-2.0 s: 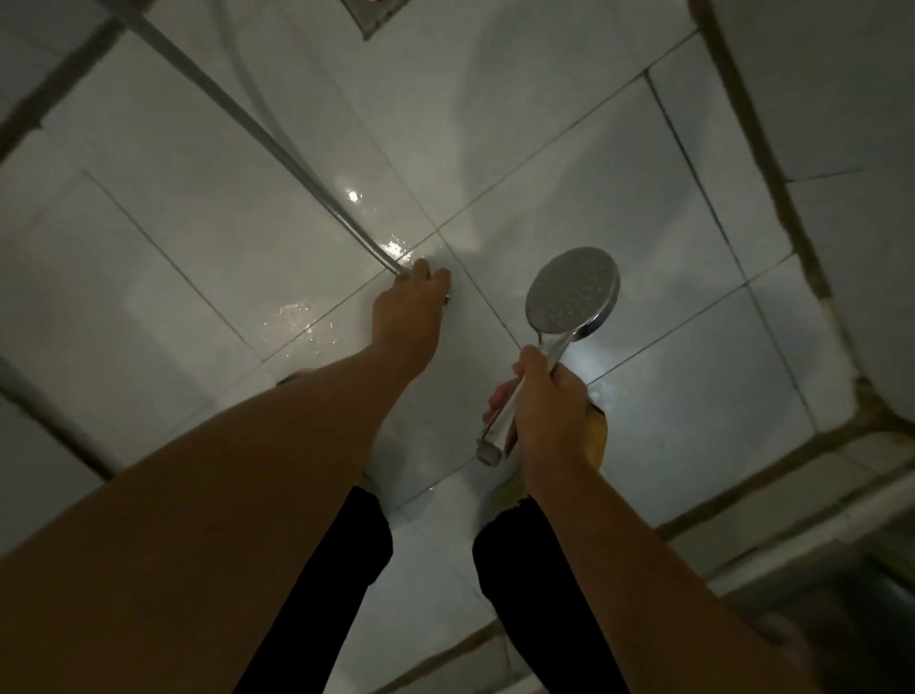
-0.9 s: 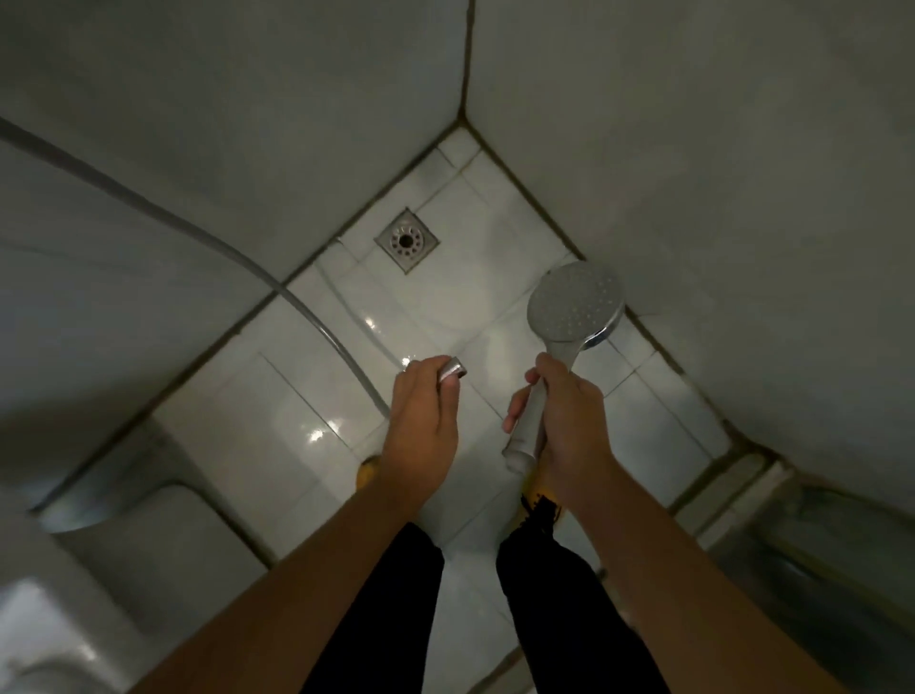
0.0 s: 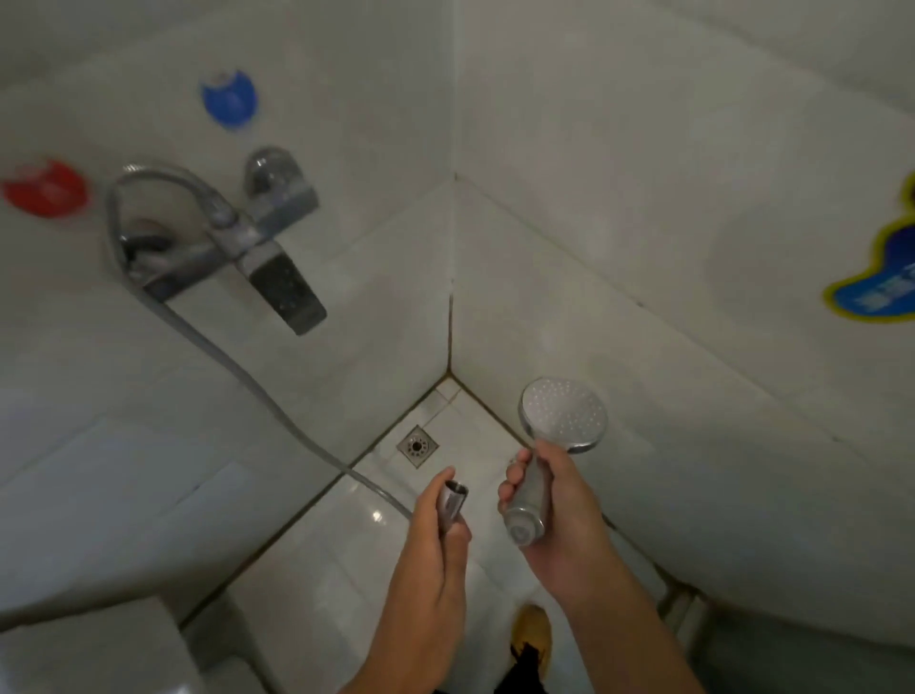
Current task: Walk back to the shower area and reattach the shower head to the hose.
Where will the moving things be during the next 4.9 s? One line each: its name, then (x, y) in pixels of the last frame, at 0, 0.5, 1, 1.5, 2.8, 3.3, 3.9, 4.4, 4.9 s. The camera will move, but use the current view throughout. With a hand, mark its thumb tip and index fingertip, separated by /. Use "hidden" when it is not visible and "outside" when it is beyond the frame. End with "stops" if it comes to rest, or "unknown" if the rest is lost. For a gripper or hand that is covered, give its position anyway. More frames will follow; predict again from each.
chrome handheld shower head: (553, 436) (612, 416) (626, 382) (639, 361) (905, 466) (849, 506) (817, 512) (799, 490) (790, 499)
flexible metal shower hose: (257, 391) (173, 422) (187, 443) (186, 433) (138, 634) (88, 676) (73, 626) (104, 600) (122, 604)
left hand: (465, 517)/(463, 469) (463, 555)/(478, 516) (469, 545)/(492, 514) (474, 520)/(458, 460) outside outside outside outside outside
right hand: (527, 439)/(519, 455) (571, 408)/(563, 434) (574, 370)/(566, 399) (586, 350)/(581, 377) (801, 457)/(742, 492) (757, 497)/(703, 533) (739, 501)/(682, 524) (726, 483)/(669, 495) (717, 490)/(664, 508)

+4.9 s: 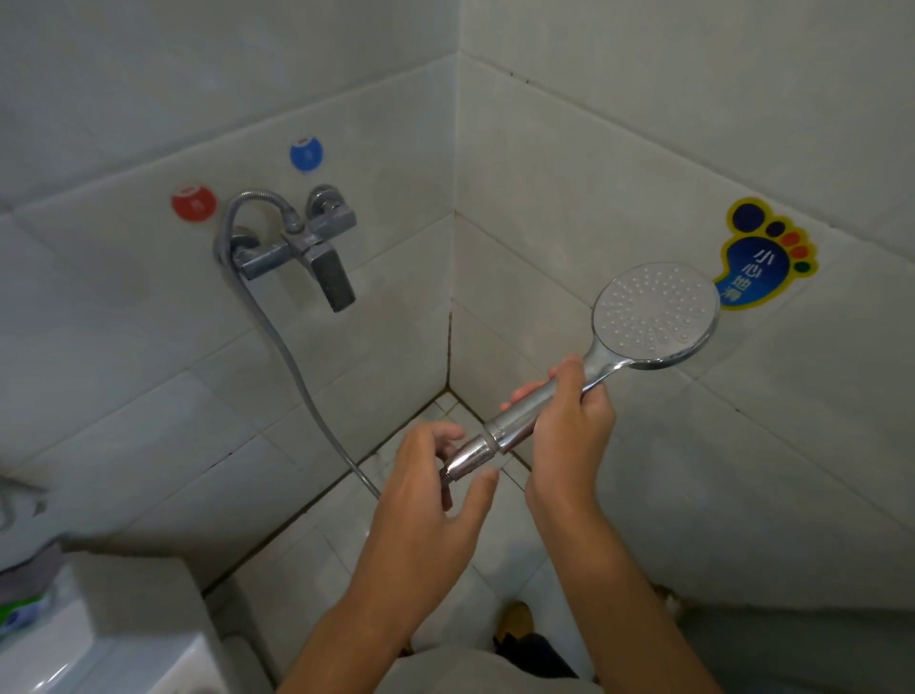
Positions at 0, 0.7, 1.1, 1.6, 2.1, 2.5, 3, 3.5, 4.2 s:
chrome handheld shower head: (603, 361) (605, 358) (605, 351) (602, 345) (596, 341) (591, 340) (590, 339) (590, 338) (595, 345)
flexible metal shower hose: (290, 365) (297, 361) (302, 357) stops
left hand: (493, 467)/(480, 439) (498, 457)/(488, 429) (495, 457)/(489, 437) (490, 439)/(486, 425) (485, 429)/(486, 419) (475, 416)/(487, 441) (478, 417)/(489, 435) (481, 418)/(481, 407) (474, 423)/(490, 442)
right hand: (571, 360)/(546, 372) (575, 355)/(550, 368) (576, 349)/(550, 360) (572, 343)/(547, 353) (565, 340)/(540, 353) (561, 340)/(538, 353) (561, 340)/(538, 353) (561, 338)/(538, 352) (564, 346)/(542, 360)

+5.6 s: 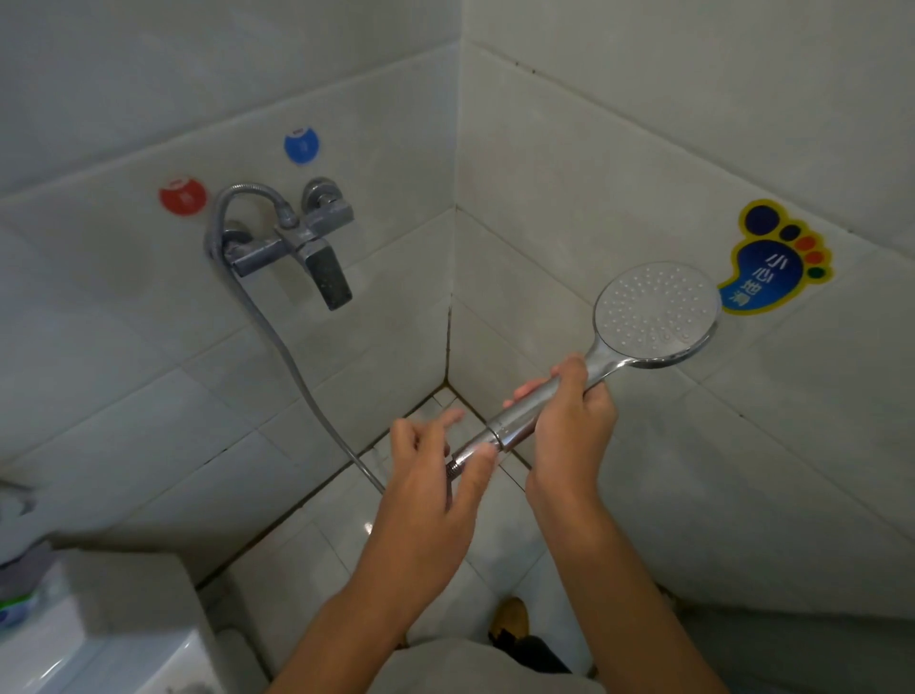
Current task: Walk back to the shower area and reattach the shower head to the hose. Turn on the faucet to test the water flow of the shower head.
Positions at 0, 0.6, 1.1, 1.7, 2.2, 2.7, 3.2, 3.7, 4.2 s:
chrome handheld shower head: (605, 359) (605, 354) (613, 347) (630, 354) (560, 326) (545, 305) (532, 307) (526, 316) (520, 308)
flexible metal shower hose: (290, 365) (293, 360) (301, 356) (334, 354) (311, 383) (318, 383) (321, 395) stops
left hand: (491, 447)/(483, 415) (479, 432)/(493, 453) (512, 445)/(502, 438) (549, 451)/(537, 445) (401, 350)/(415, 374) (334, 298)/(339, 314) (332, 300)/(341, 318) stops
right hand: (572, 356)/(547, 368) (574, 352)/(548, 364) (583, 347)/(557, 360) (604, 354)/(576, 371) (516, 346)/(524, 372) (507, 328)/(512, 347) (499, 333)/(501, 345) (502, 341)/(502, 354) (483, 324)/(494, 337)

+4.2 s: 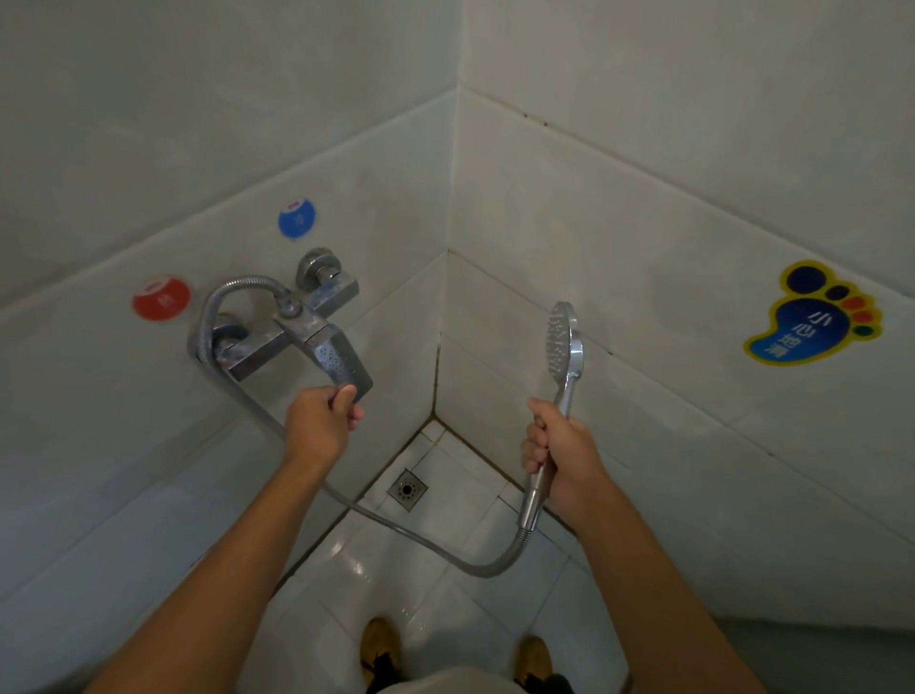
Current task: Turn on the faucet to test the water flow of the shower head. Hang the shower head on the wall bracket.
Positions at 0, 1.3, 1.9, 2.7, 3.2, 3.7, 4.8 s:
chrome handheld shower head: (566, 386) (542, 356) (534, 360) (498, 355) (456, 313) (409, 175) hidden
flexible metal shower hose: (355, 507) (352, 506) (357, 497) (316, 506) (351, 496) (514, 428) hidden
left hand: (347, 387)/(360, 412) (348, 385)/(361, 412) (352, 396)/(355, 410) (440, 429)/(454, 440) (472, 403)/(476, 380) (462, 290)/(449, 264) unknown
right hand: (525, 405)/(543, 423) (519, 383)/(526, 395) (519, 387)/(524, 399) (484, 386)/(471, 384) (464, 354)/(436, 345) (443, 286)/(423, 268) unknown

